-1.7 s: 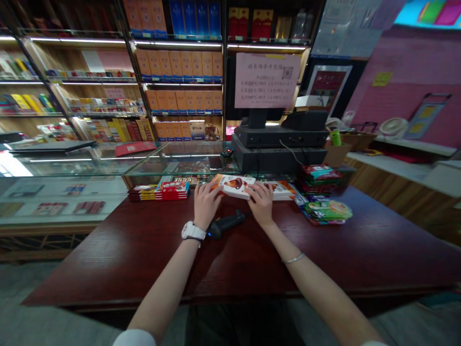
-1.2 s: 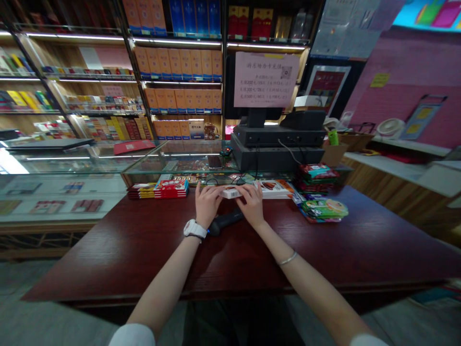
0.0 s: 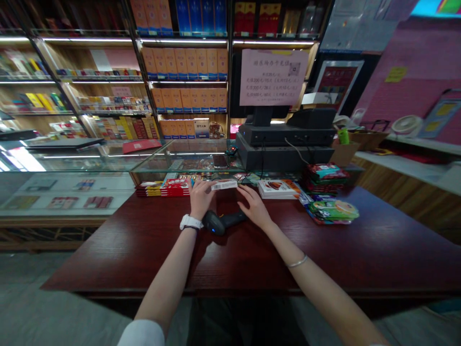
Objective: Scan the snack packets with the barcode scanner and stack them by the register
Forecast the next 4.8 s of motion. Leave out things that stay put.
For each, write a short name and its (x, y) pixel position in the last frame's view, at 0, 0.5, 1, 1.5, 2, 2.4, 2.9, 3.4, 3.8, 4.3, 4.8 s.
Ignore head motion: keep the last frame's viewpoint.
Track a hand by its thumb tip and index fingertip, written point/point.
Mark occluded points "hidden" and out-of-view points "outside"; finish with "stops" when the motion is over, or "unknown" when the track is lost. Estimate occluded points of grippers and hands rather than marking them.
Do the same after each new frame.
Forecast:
white and orange chocolate box: (225, 185) (219, 184) (220, 187) (222, 190) (221, 190) (222, 189) (222, 190) (223, 189) (235, 190) (238, 190) (238, 187)
black barcode scanner: (223, 222) (219, 222) (228, 209) (237, 203) (237, 202) (235, 203) (228, 217) (229, 219) (238, 217) stops
left hand: (214, 187)/(217, 184) (210, 188)/(212, 184) (213, 192)/(214, 187) (215, 196)/(217, 192) (215, 195)/(216, 192) (215, 195)/(217, 191) (215, 196)/(217, 192) (214, 194)/(219, 190) (222, 194)/(228, 190) (223, 194)/(228, 186) (225, 195)/(233, 190)
right hand: (240, 202)/(236, 189) (230, 228)/(221, 214) (236, 217)/(229, 205) (242, 211)/(236, 200) (242, 210)/(237, 197) (238, 213)/(236, 199) (234, 224)/(227, 212) (238, 211)/(231, 202) (250, 197)/(245, 184) (252, 195)/(246, 188) (247, 196)/(245, 187)

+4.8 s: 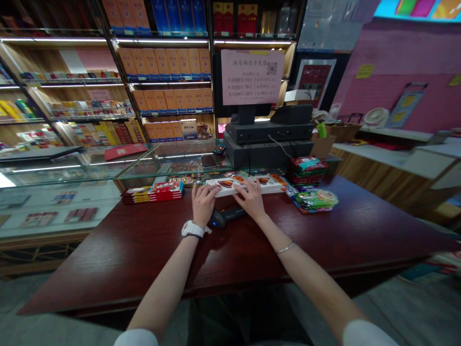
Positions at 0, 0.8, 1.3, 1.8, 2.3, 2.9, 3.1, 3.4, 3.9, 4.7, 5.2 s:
white and orange chocolate box: (226, 185) (231, 179) (237, 174) (271, 169) (268, 174) (270, 179) (270, 179) (270, 179) (270, 178) stops
left hand: (214, 194)/(222, 189) (213, 194)/(218, 183) (226, 198)/(228, 183) (259, 189)/(261, 176) (262, 191)/(261, 178) (262, 196)/(262, 182) (264, 196)/(265, 183) (269, 196)/(271, 189) (267, 196)/(268, 186) (262, 197)/(258, 185) (263, 197)/(258, 185)
right hand: (236, 193)/(233, 185) (240, 189)/(243, 179) (247, 184)/(249, 175) (280, 179)/(283, 172) (279, 181)/(280, 174) (279, 187)/(279, 179) (281, 187)/(279, 181) (284, 186)/(280, 182) (281, 187)/(274, 184) (281, 190)/(281, 177) (280, 191)/(281, 179)

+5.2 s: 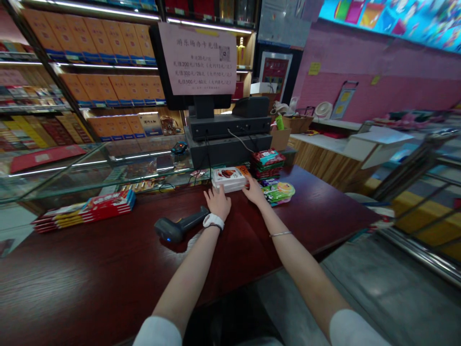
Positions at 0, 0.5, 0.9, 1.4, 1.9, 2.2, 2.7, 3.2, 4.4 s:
stack of red snack packets: (111, 210) (111, 210) (111, 210) (111, 210) (111, 210) (111, 210) (111, 210) (111, 210) (98, 217)
left hand: (226, 198)/(221, 185) (226, 196)/(218, 186) (224, 197)/(219, 190) (227, 200)/(221, 190) (233, 201)/(224, 190) (231, 201)/(222, 191) (228, 196)/(223, 181) (226, 196)/(223, 178) (100, 227)/(101, 215)
right hand: (244, 188)/(244, 175) (242, 189)/(243, 176) (243, 189)/(243, 175) (245, 191)/(243, 186) (238, 195)/(239, 186) (242, 193)/(240, 185) (243, 189)/(241, 175) (234, 189)/(233, 172) (118, 229)/(111, 210)

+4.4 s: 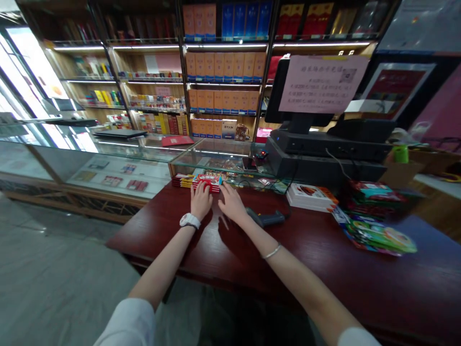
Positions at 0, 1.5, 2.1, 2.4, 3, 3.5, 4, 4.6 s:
single red snack packet: (207, 179) (203, 194) (200, 199) (201, 200) (205, 192) (236, 177) (268, 177) (271, 182)
stack of red snack packets: (209, 187) (202, 204) (200, 211) (201, 210) (200, 205) stops
left hand: (210, 194)/(210, 187) (190, 217)/(188, 209) (189, 220)/(186, 204) (189, 218)/(188, 203) (191, 205)/(192, 200) (222, 191)/(221, 185) (256, 187)/(256, 181) (256, 193)/(256, 186)
right hand: (221, 201)/(219, 186) (209, 219)/(213, 200) (209, 218)/(209, 199) (211, 216)/(210, 199) (214, 205)/(214, 192) (248, 190)/(247, 179) (282, 190)/(282, 182) (288, 197)/(285, 187)

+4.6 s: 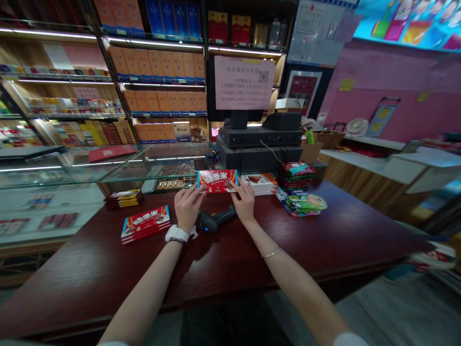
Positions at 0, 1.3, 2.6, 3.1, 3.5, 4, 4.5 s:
single red snack packet: (218, 181) (211, 193) (216, 192) (214, 195) (214, 194) (210, 190) (212, 191)
left hand: (203, 195)/(202, 188) (195, 189)/(198, 186) (214, 209)/(207, 187) (210, 206)/(208, 186) (206, 198)/(208, 188) (200, 196)/(205, 197) (199, 197)/(206, 195)
right hand: (233, 191)/(229, 183) (219, 201)/(223, 184) (232, 195)/(226, 196) (222, 202)/(220, 183) (224, 200)/(221, 183) (228, 195)/(223, 191) (228, 196)/(222, 194)

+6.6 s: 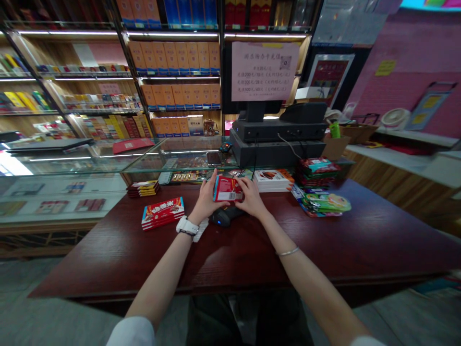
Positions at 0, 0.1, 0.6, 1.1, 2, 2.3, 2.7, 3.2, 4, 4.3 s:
black barcode scanner: (225, 216) (225, 216) (225, 216) (225, 216) (226, 211) (234, 193) (238, 188) (237, 191) (225, 204) (224, 205)
single red snack packet: (229, 189) (229, 189) (225, 188) (217, 181) (217, 187) (211, 184) stops
left hand: (230, 202)/(217, 171) (226, 200)/(218, 173) (216, 197)/(221, 178) (213, 193)/(208, 181) (211, 198)/(209, 195) (209, 197)/(205, 194) stops
right hand: (236, 200)/(234, 178) (240, 199)/(236, 178) (239, 198)/(232, 180) (231, 198)/(227, 182) (235, 216)/(226, 207) (240, 203)/(237, 190) (243, 198)/(242, 190) (240, 200)/(238, 191) (233, 212)/(227, 193) (232, 213)/(225, 195)

